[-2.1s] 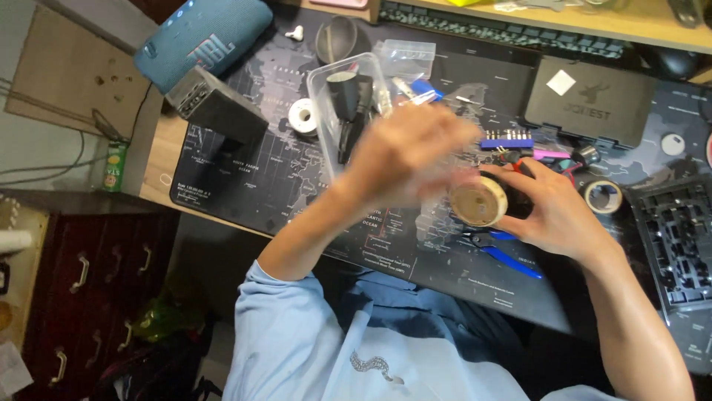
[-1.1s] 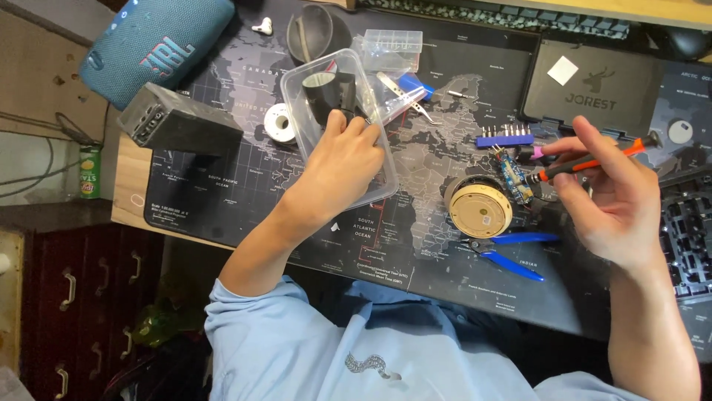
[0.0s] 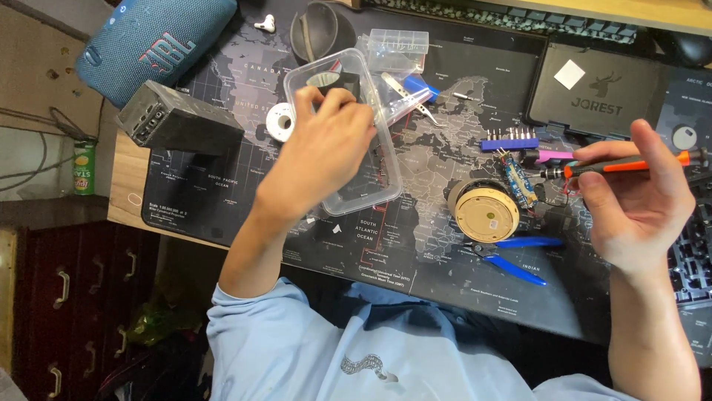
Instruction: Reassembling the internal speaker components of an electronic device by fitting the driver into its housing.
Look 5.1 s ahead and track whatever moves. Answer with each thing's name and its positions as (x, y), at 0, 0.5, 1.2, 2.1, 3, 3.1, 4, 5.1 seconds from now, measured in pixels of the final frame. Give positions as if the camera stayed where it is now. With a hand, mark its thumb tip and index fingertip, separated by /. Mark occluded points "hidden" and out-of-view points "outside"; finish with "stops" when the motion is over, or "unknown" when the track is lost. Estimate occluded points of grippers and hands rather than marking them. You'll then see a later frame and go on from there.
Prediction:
orange and black screwdriver: (623, 165) (629, 165) (632, 165) (652, 156) (646, 149) (649, 146) (657, 139) (664, 143)
clear plastic tub with black parts: (343, 131) (345, 131) (347, 133) (361, 137) (358, 140) (360, 142) (344, 132) (347, 137)
left hand: (374, 133)/(364, 130) (364, 130)/(350, 143) (354, 95)/(354, 116) (373, 109)/(370, 107) (386, 93)/(389, 88) (360, 79)/(363, 56) (365, 130)/(347, 126) (377, 100)/(355, 96)
right hand: (589, 173)/(640, 126) (591, 173)/(640, 128) (600, 171)/(690, 117) (611, 153)/outside (635, 158)/outside (678, 143)/(676, 89) (663, 144)/(654, 134) (687, 142)/(703, 88)

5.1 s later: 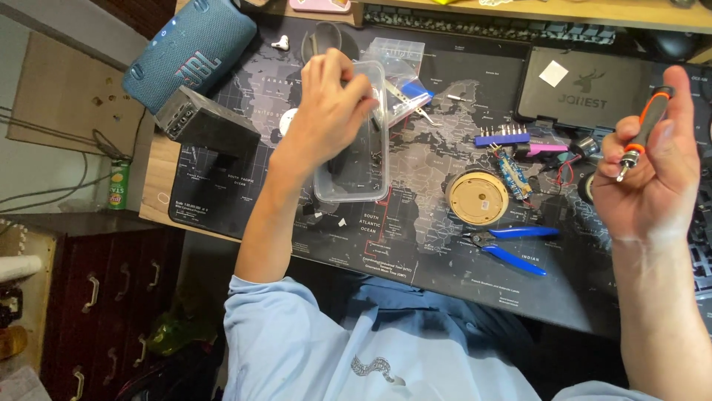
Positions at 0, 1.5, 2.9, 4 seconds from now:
orange and black screwdriver: (645, 128) (621, 136) (603, 152) (607, 154)
round black speaker housing with driver: (476, 172) hidden (498, 191) (495, 197)
left hand: (377, 101)/(357, 98) (385, 104)/(378, 117) (491, 227)/(470, 203) (493, 240)/(465, 189)
right hand: (662, 123)/(678, 77) (609, 140)/(696, 72) (554, 168)/(659, 118) (557, 169)/(664, 121)

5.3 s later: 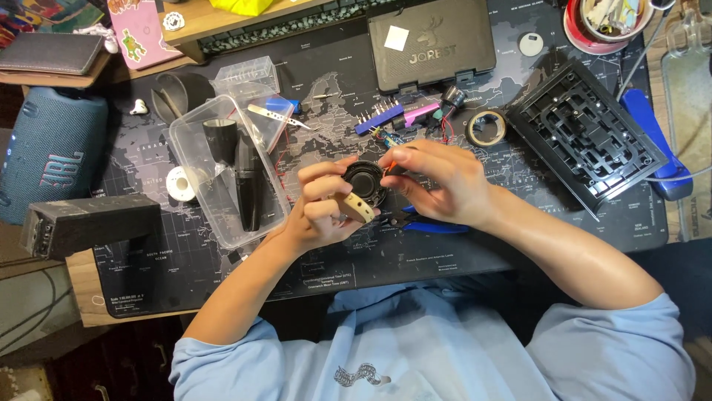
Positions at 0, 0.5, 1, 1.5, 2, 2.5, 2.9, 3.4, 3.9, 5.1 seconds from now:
orange and black screwdriver: (389, 168) hidden hidden hidden hidden hidden (427, 139) (408, 126) (407, 140) (431, 108)
round gold speaker base: (357, 207) (355, 215) (348, 206) (345, 200) stops
left hand: (378, 204)/(340, 211) (377, 207)/(341, 217) (368, 202)/(332, 211) (370, 200)/(331, 206) (373, 205)/(330, 202) (373, 205)/(335, 203) (370, 204)/(333, 208) (371, 211)/(332, 210) (361, 224)/(333, 211) (323, 203)/(330, 208)
right hand: (384, 179)/(390, 151) (385, 176)/(384, 163) (390, 175)/(382, 168) (393, 180)/(387, 174) (399, 181)/(383, 175) (381, 186)/(370, 168) (393, 159)/(451, 95) (405, 157)/(417, 47) (411, 169)/(410, 59) (408, 139)/(459, 33)

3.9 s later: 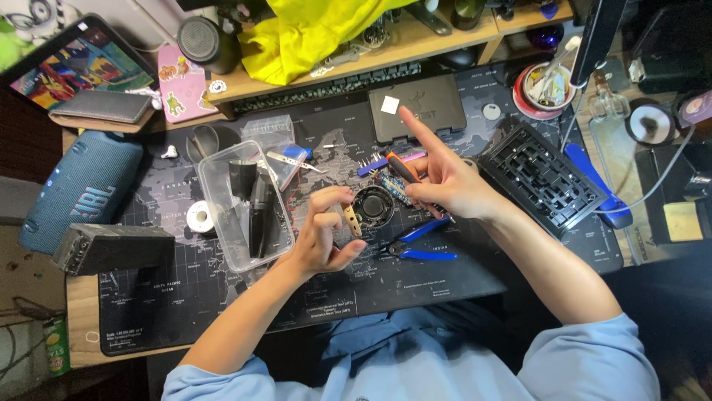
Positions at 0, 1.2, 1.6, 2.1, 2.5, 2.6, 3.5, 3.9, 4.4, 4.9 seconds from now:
orange and black screwdriver: (403, 170) (420, 144) (428, 149) (440, 150) (442, 151) (438, 151) (436, 156) (443, 138) (437, 147) (434, 151)
left hand: (365, 241)/(340, 231) (333, 222)/(339, 227) (353, 249)/(353, 235) (356, 258)/(358, 250) (382, 252)/(381, 253) (381, 253)/(379, 254) (377, 251)/(372, 251) (384, 250)/(380, 252) (378, 242)/(391, 248) (377, 247)/(386, 248)
right hand: (406, 193)/(403, 112) (404, 167)/(438, 93) (410, 178)/(453, 107) (417, 171)/(474, 115) (425, 161)/(454, 117) (420, 164)/(421, 163) (420, 170)/(458, 118) (421, 155)/(474, 94) (414, 172)/(458, 107) (410, 170)/(451, 107)

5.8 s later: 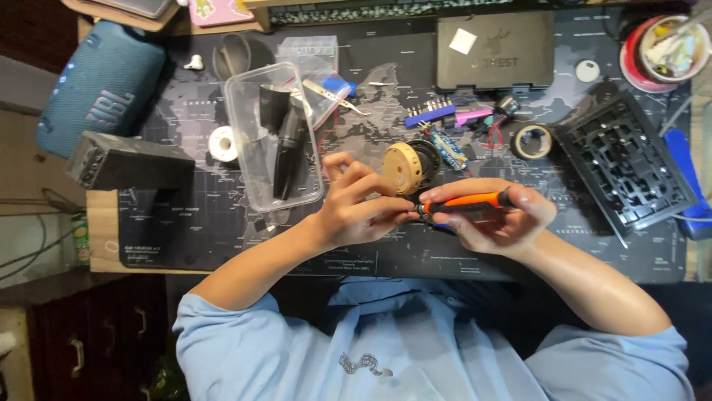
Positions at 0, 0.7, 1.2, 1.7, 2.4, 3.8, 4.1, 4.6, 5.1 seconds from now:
orange and black screwdriver: (467, 203) (460, 201) (492, 171) (573, 86) (595, 68) (575, 86) (482, 134) (464, 150) (458, 162)
left hand: (413, 207)/(408, 206) (413, 205)/(402, 214) (422, 218)/(395, 180) (426, 73)/(422, 55) outside (448, 130)/(427, 126) (372, 156)/(358, 152) (367, 175)/(356, 166) (282, 142)/(272, 151)
right hand: (437, 220)/(522, 186) (427, 219)/(501, 181) (455, 199)/(560, 149) (536, 102)/(656, 32) (568, 74)/(687, 11) (538, 92)/(645, 49) (454, 148)/(498, 95) (449, 161)/(466, 131) (438, 171)/(469, 154)

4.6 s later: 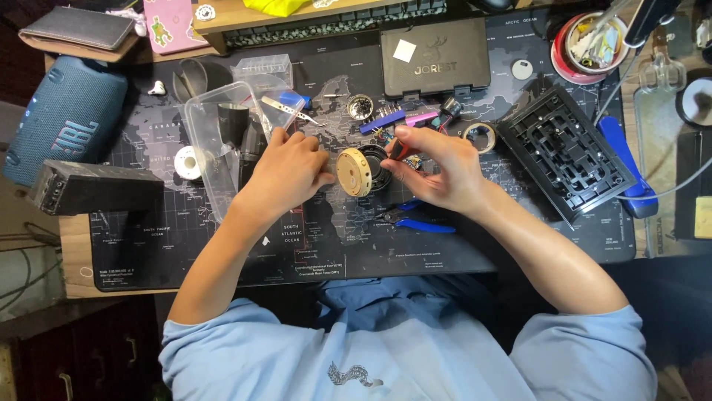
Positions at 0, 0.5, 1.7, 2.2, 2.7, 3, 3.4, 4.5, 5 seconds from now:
orange and black screwdriver: (398, 148) (393, 160) (388, 152) (385, 150) hidden hidden hidden (370, 162) (376, 158)
round gold speaker base: (354, 172) (354, 172) (345, 178) stops
left hand: (328, 181)/(316, 174) (234, 155)/(226, 165) (378, 189)/(351, 157) (377, 187)/(339, 159) (375, 188)/(337, 158) (375, 190)/(337, 159) stops
right hand: (389, 159)/(395, 130) (380, 170)/(398, 151) (378, 160)/(385, 137) (380, 159)/(382, 138) (387, 165)/(384, 148) (380, 169)/(382, 160) (374, 153)/(378, 155) (371, 160)/(365, 133) (375, 149)/(378, 122)

